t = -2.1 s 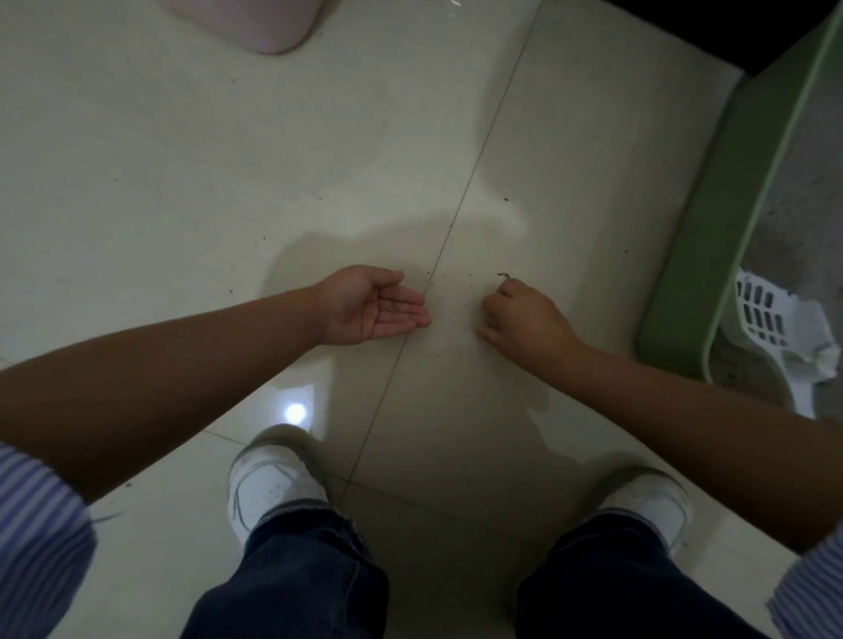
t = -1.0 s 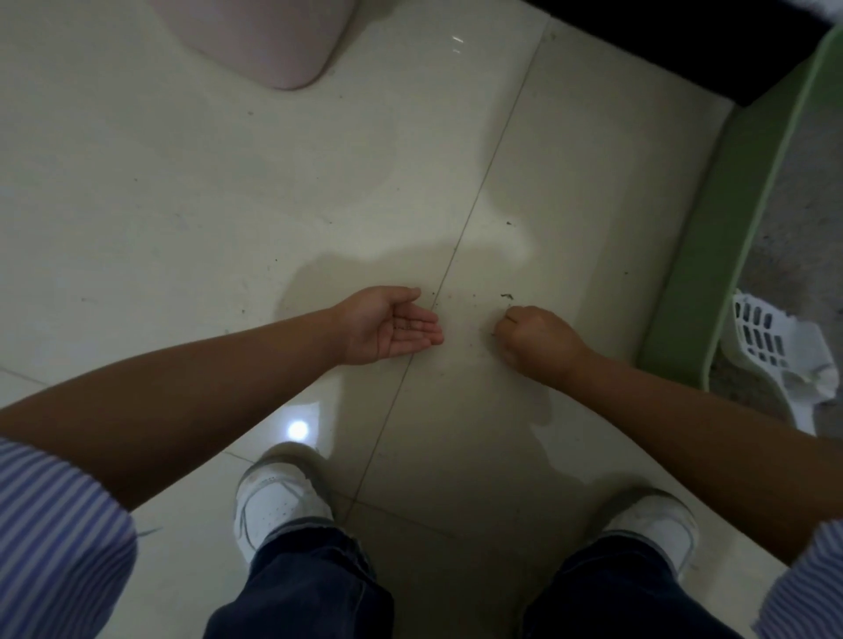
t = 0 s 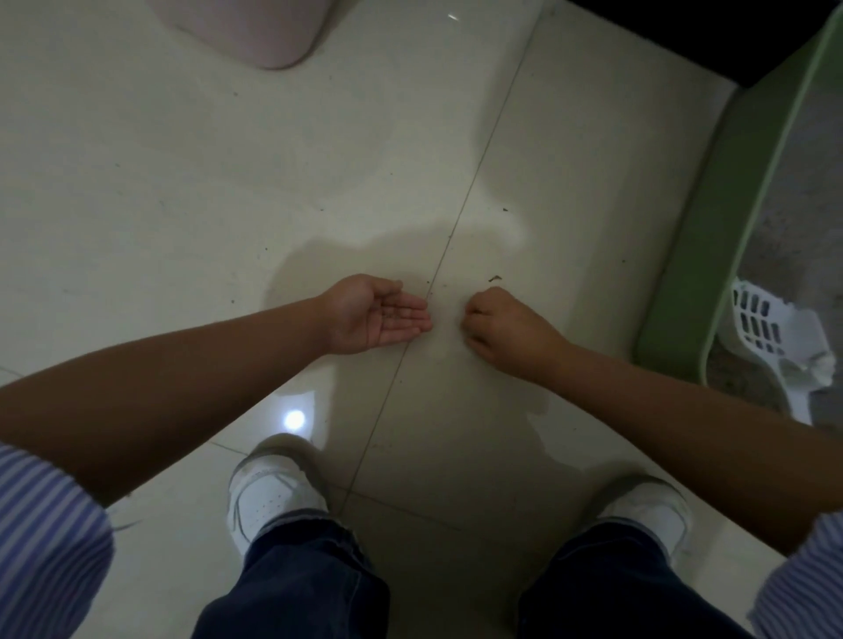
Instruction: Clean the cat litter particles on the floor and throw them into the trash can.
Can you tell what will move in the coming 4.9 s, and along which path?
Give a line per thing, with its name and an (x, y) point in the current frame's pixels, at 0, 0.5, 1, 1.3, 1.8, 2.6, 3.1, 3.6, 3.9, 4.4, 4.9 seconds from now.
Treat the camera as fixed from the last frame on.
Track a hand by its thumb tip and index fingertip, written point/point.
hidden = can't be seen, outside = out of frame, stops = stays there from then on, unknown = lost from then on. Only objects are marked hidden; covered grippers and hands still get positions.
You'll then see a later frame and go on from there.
left hand: (403, 289)/(427, 312) (418, 288)/(440, 311) (413, 288)/(432, 311) (409, 287)/(429, 312) (393, 269)/(427, 316) (388, 266)/(422, 315) (384, 263)/(423, 313) (389, 265)/(425, 315) stops
right hand: (473, 345)/(490, 357) (524, 311)/(521, 286) (501, 309)/(493, 304) (473, 340)/(470, 336) (501, 331)/(514, 303) (531, 368)/(524, 357) (485, 309)/(489, 308) (520, 321)/(528, 315) (512, 320)/(508, 324) (503, 317)/(493, 310) (482, 333)/(479, 334)

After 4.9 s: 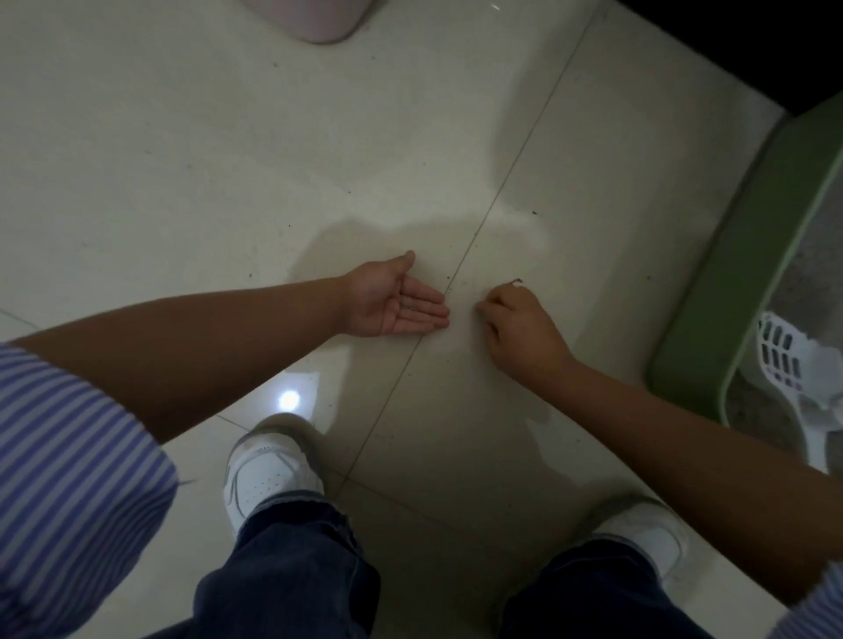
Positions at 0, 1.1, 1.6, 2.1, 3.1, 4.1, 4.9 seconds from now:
small gray cat litter particles: (412, 306) (412, 305) (413, 306) (412, 306) (412, 307) (414, 302) (429, 285)
left hand: (414, 257)/(445, 312) (415, 261)/(444, 312) (418, 261)/(446, 311) (419, 259)/(442, 308) (419, 258)/(444, 307) (418, 250)/(449, 305) (436, 239)/(462, 289)
right hand: (498, 335)/(495, 336) (530, 362)/(530, 360) (535, 341)/(542, 346) (519, 330)/(510, 328) (526, 328)/(529, 330) (527, 318)/(513, 318) (514, 356)/(513, 371)

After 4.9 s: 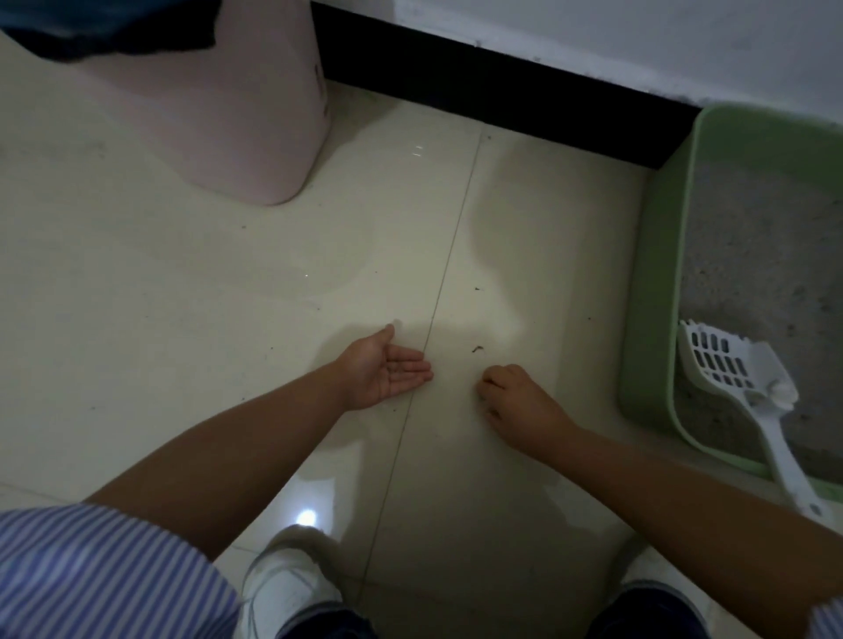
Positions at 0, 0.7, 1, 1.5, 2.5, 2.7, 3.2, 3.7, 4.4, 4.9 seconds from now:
small gray cat litter particles: (399, 370) (395, 380) (391, 380) (388, 386) (389, 386) (388, 385) (389, 398) (389, 399) (381, 403) (372, 405)
left hand: (396, 330)/(429, 367) (392, 338)/(424, 377) (384, 337)/(420, 372) (390, 350)/(416, 381) (391, 348)/(416, 379) (390, 347)/(416, 378) (393, 373)/(416, 401) (395, 375)/(416, 403) (384, 378)/(412, 408) (371, 375)/(404, 403)
right hand: (489, 416)/(495, 430) (500, 403)/(496, 403) (461, 345)/(457, 346) (501, 394)/(499, 377) (501, 418)/(504, 418) (501, 439)/(496, 423) (481, 366)/(475, 362) (504, 410)/(509, 422) (427, 355)/(424, 346) (438, 371)/(436, 384)

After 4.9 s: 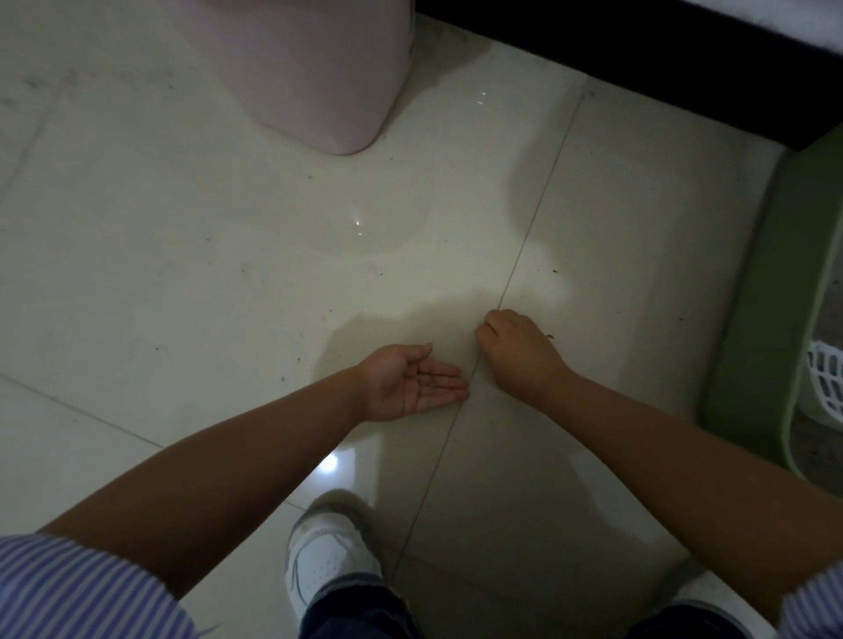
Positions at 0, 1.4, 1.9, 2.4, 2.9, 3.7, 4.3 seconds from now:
small gray cat litter particles: (429, 383) (417, 377) (438, 366) (488, 352) (488, 348) (457, 234) (452, 241)
left hand: (432, 352)/(462, 385) (418, 347)/(447, 377) (439, 332)/(472, 362) (490, 321)/(520, 349) (489, 314)/(519, 344) (450, 201)/(491, 212) (443, 206)/(483, 214)
right hand: (506, 358)/(499, 370) (499, 342)/(484, 324) (524, 313)/(518, 315) (685, 327)/(679, 328) (688, 312)/(685, 311) (609, 190)/(611, 178) (584, 138)/(574, 142)

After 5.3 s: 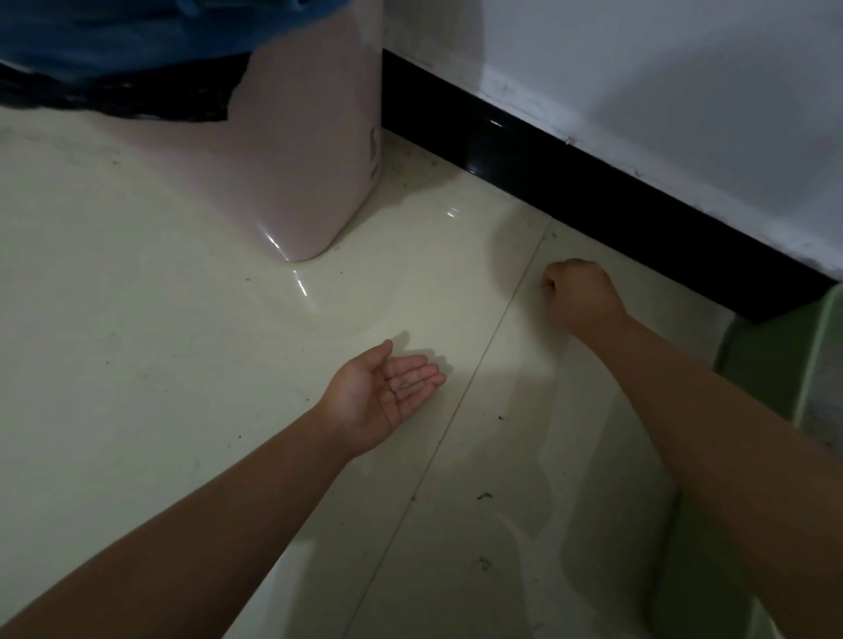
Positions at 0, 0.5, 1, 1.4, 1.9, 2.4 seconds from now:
small gray cat litter particles: (400, 389) (408, 385) (417, 373) (319, 37) hidden hidden
left hand: (396, 343)/(434, 364) (406, 340)/(445, 365) (408, 329)/(456, 354) outside/(442, 12) outside outside
right hand: (554, 284)/(552, 282) (548, 280)/(541, 276) (531, 336)/(525, 324) (459, 293)/(459, 248) outside outside

